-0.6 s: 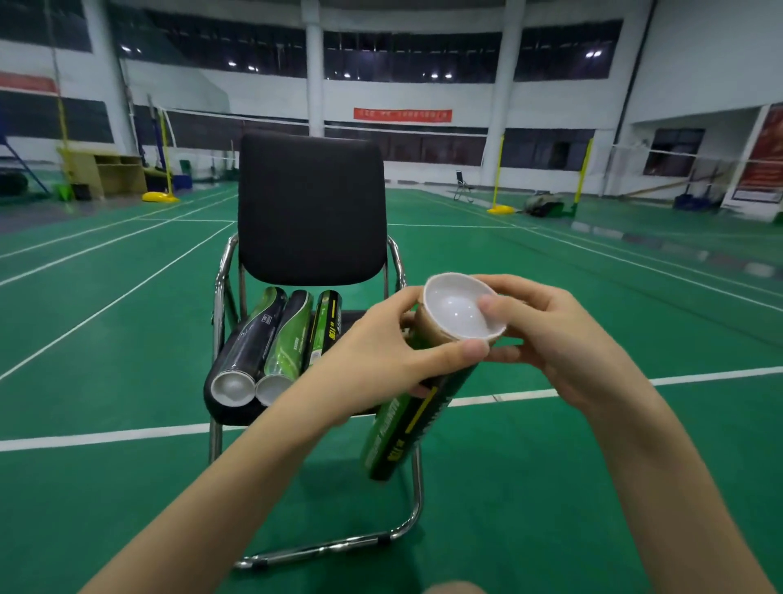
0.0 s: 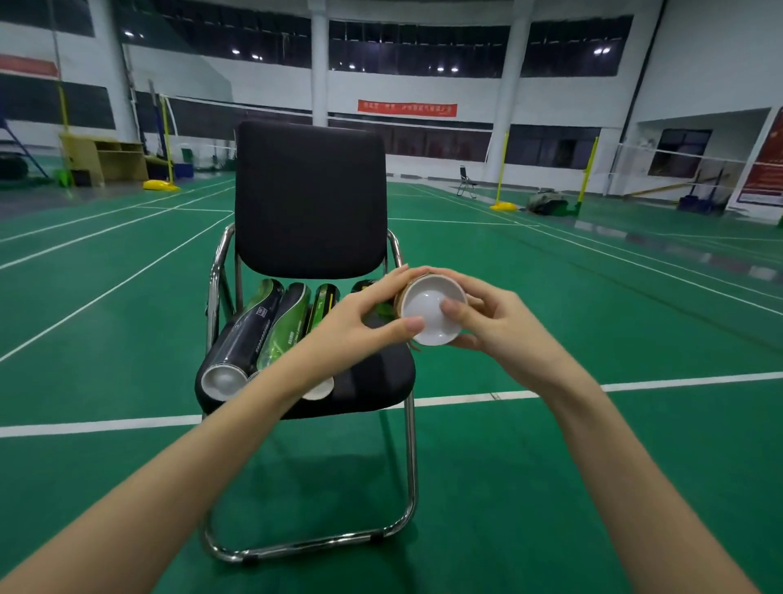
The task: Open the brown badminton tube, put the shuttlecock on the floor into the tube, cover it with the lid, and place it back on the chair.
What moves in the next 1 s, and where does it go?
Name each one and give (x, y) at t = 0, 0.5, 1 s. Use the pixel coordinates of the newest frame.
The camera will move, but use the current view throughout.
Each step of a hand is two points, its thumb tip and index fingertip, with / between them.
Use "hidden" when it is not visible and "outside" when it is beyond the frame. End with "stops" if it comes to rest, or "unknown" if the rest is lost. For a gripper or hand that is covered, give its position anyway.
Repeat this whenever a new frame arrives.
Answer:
black and green shuttlecock tube with white lid: (414, 306) (370, 325) (348, 326)
left hand: (431, 318)/(434, 267) (373, 364)/(392, 315) (345, 369)/(363, 332)
right hand: (439, 300)/(423, 273) (386, 350)/(383, 322) (360, 367)/(357, 338)

